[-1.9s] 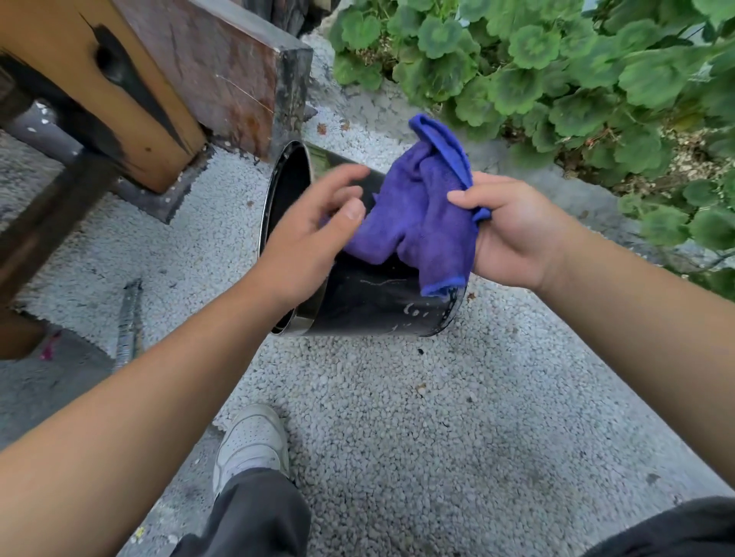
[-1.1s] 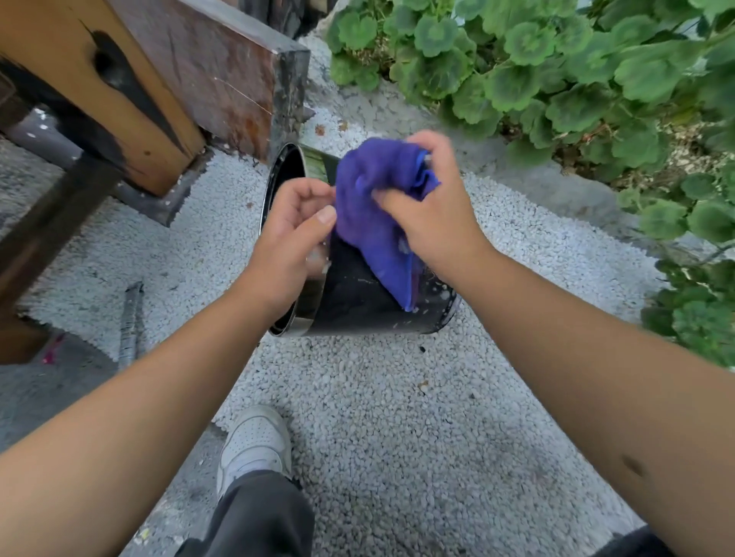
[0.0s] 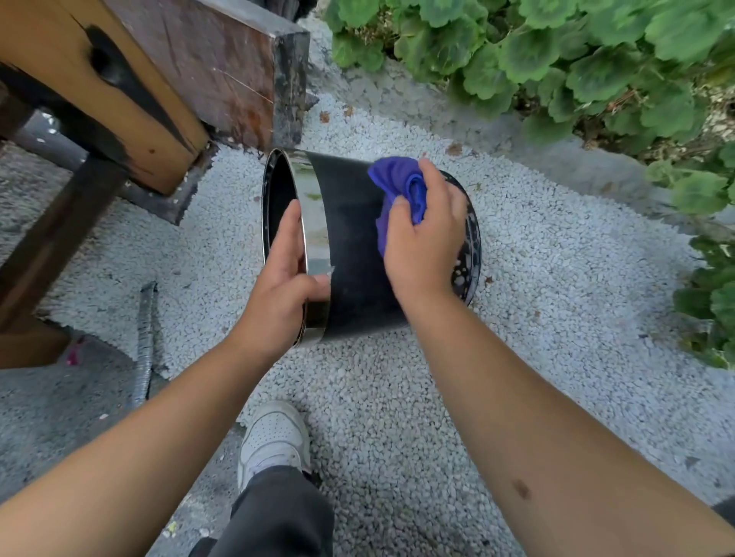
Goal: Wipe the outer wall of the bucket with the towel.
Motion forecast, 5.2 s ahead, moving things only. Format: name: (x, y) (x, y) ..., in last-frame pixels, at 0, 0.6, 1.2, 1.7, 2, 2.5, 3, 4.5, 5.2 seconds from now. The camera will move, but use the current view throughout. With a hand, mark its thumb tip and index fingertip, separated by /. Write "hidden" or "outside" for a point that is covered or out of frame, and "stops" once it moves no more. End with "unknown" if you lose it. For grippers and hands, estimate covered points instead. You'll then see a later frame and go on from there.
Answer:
black bucket with silver rim: (367, 243) (373, 239) (369, 230) (375, 238) (376, 243) (367, 234) (381, 234) (382, 222) (387, 213)
purple towel: (397, 193) (434, 209) (381, 197) (382, 190) (441, 219) (453, 181) (397, 220) (449, 198) (414, 149)
left hand: (324, 282)/(316, 205) (331, 280)/(314, 225) (341, 247)/(338, 199) (349, 248)/(337, 187) (324, 253)/(316, 238) (354, 272)/(326, 170) (332, 251)/(301, 169) (345, 251)/(333, 181) (337, 201)/(341, 154)
right hand: (403, 199)/(420, 161) (424, 219)/(440, 194) (382, 203)/(399, 170) (381, 193)/(399, 159) (450, 214)/(457, 176) (455, 170)/(475, 132) (411, 187)/(396, 154) (467, 171)/(463, 144) (412, 165)/(422, 139)

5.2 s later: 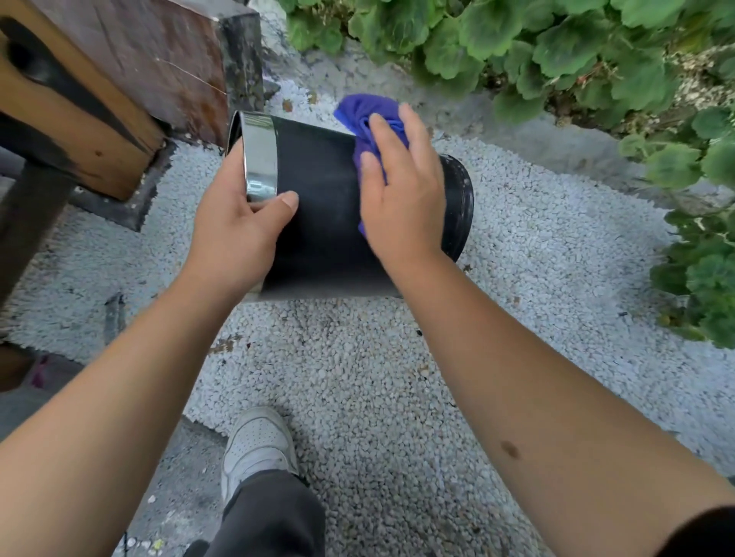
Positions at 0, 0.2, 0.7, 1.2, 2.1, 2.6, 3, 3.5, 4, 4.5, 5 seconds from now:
black bucket with silver rim: (346, 210) (346, 207) (333, 212) (327, 214) (309, 207) (311, 195) (328, 196) (305, 218) (305, 235) stops
purple towel: (371, 138) (397, 137) (421, 149) (459, 149) (395, 167) (379, 195) (371, 261) (382, 247) (445, 186) (392, 220) (381, 255)
left hand: (290, 201)/(290, 148) (292, 196)/(289, 144) (279, 199)/(270, 146) (266, 205)/(267, 158) (286, 223)/(191, 130) (292, 184)/(232, 94) (281, 203)/(239, 131) (254, 246)/(185, 173) (275, 188)/(242, 128) (260, 324)/(210, 218) (267, 325)/(222, 214)
right hand: (369, 156)/(379, 126) (400, 157)/(404, 129) (427, 161)/(429, 133) (479, 135)/(484, 107) (398, 183)/(416, 113) (398, 226)/(385, 179) (407, 274)/(366, 265) (426, 251)/(376, 236) (459, 204)/(444, 147) (408, 243)/(391, 197) (404, 276)/(385, 244)

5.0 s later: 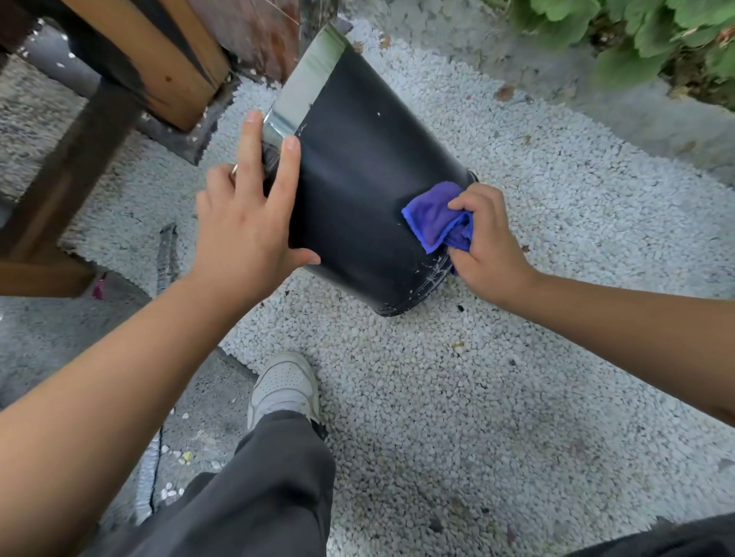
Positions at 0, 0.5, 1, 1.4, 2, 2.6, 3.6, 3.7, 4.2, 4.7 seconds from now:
black bucket with silver rim: (361, 181) (364, 173) (343, 183) (353, 186) (343, 194) (360, 181) (373, 154) (368, 152) (376, 154) (356, 155)
purple towel: (440, 217) (398, 292) (411, 269) (452, 236) (445, 182) (404, 296) (477, 161) (473, 149) (442, 239) (445, 200)
left hand: (313, 271)/(285, 147) (311, 269)/(287, 145) (284, 252)/(236, 217) (312, 214)/(257, 172) (327, 238)/(307, 125) (355, 226)/(340, 102) (346, 194)/(310, 64) (348, 191)/(310, 61) (343, 193)/(303, 63) (291, 198)/(271, 88)
right hand: (461, 244)/(448, 205) (431, 288)/(397, 294) (437, 296)/(410, 259) (456, 260)/(444, 216) (433, 205)/(438, 148) (422, 307)/(391, 287) (478, 179)/(475, 135) (470, 171)/(472, 126) (467, 254)/(435, 228) (450, 219)/(434, 190)

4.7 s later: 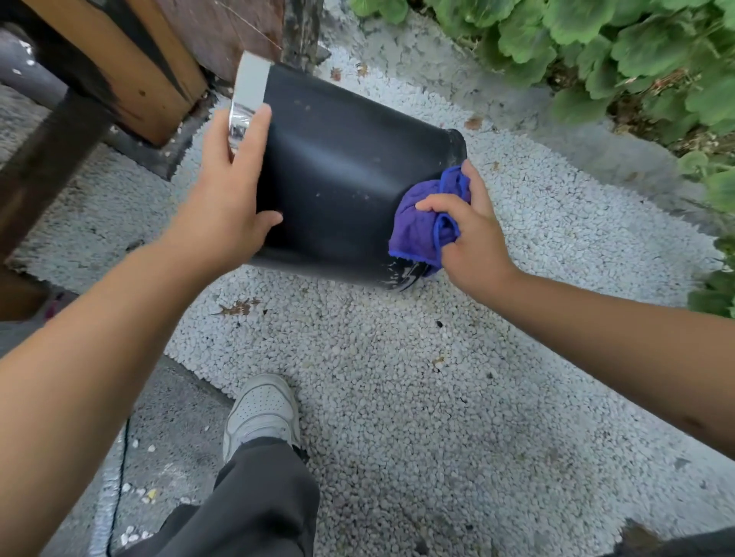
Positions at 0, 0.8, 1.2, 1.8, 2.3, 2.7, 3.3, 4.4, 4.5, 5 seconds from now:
black bucket with silver rim: (342, 176) (345, 214) (365, 209) (358, 216) (370, 225) (377, 222) (372, 210) (373, 196) (366, 194) (368, 186)
purple towel: (427, 221) (447, 199) (458, 235) (435, 308) (487, 245) (489, 221) (462, 274) (499, 182) (488, 177) (441, 279)
left hand: (276, 217)/(260, 109) (303, 278)/(320, 203) (323, 262)/(349, 190) (305, 249)/(279, 196) (353, 209)/(305, 94) (356, 228)/(340, 164) (361, 167)/(344, 114) (331, 227)/(296, 95) (330, 242)/(305, 108) (327, 232)/(309, 100)
right hand: (432, 238)/(417, 211) (448, 220)/(442, 182) (460, 263)/(462, 221) (447, 323)/(431, 273) (468, 267)/(477, 229) (473, 234)/(471, 195) (465, 294)/(453, 251) (482, 196)/(494, 154) (472, 189)/(483, 146) (453, 297)/(432, 262)

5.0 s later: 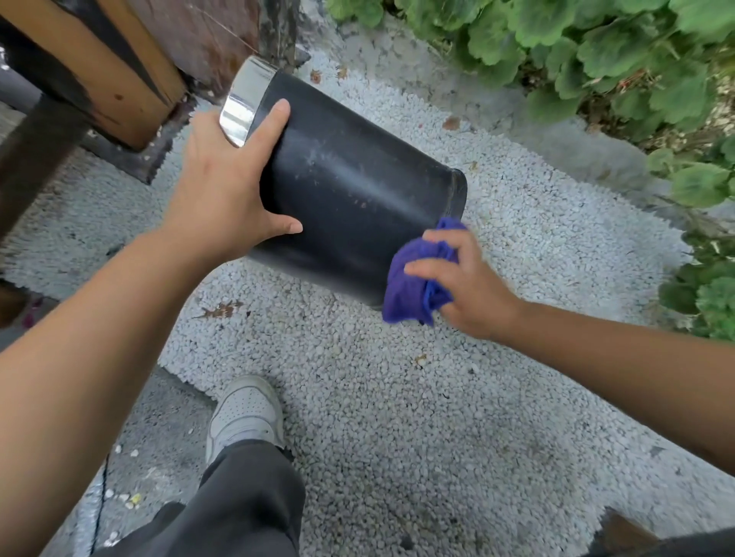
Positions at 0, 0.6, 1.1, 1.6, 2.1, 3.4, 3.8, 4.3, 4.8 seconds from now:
black bucket with silver rim: (341, 187) (332, 183) (345, 223) (348, 219) (356, 220) (358, 222) (360, 224) (358, 226) (384, 223)
purple towel: (418, 277) (420, 264) (462, 230) (451, 242) (423, 335) (462, 224) (462, 287) (406, 392) (517, 330)
left hand: (303, 233)/(279, 103) (266, 234)/(235, 121) (313, 222)/(301, 122) (321, 231)/(308, 154) (323, 223)/(310, 146) (340, 231)/(325, 152) (344, 231)/(329, 154) (344, 226)/(328, 151) (439, 224)/(447, 144)
right hand: (430, 294)/(408, 261) (441, 284)/(413, 257) (445, 242)/(454, 211) (436, 253)/(444, 214) (448, 341)/(407, 333) (461, 219)/(443, 203) (462, 285)/(449, 255) (408, 390)/(389, 371) (511, 287)/(490, 317)

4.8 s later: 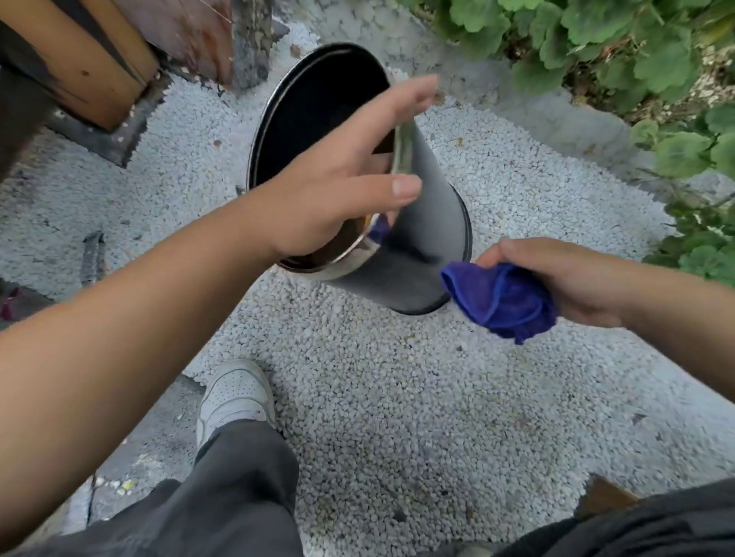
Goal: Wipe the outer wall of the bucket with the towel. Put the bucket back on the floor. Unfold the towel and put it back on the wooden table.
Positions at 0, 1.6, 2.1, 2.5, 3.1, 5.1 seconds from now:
black bucket with silver rim: (359, 184) (369, 105) (365, 98) stops
purple towel: (501, 299) (528, 89) (526, 104) (431, 162) (391, 174) outside
left hand: (419, 189)/(427, 108) (255, 93)/(246, 54) (277, 70)/(183, 10) (420, 140)/(416, 123) (356, 101)/(379, 135) outside
right hand: (494, 254)/(475, 288) (584, 10)/(604, 40) (481, 25)/(501, 84) (460, 175)/(444, 72) (422, 212)/(405, 182) outside

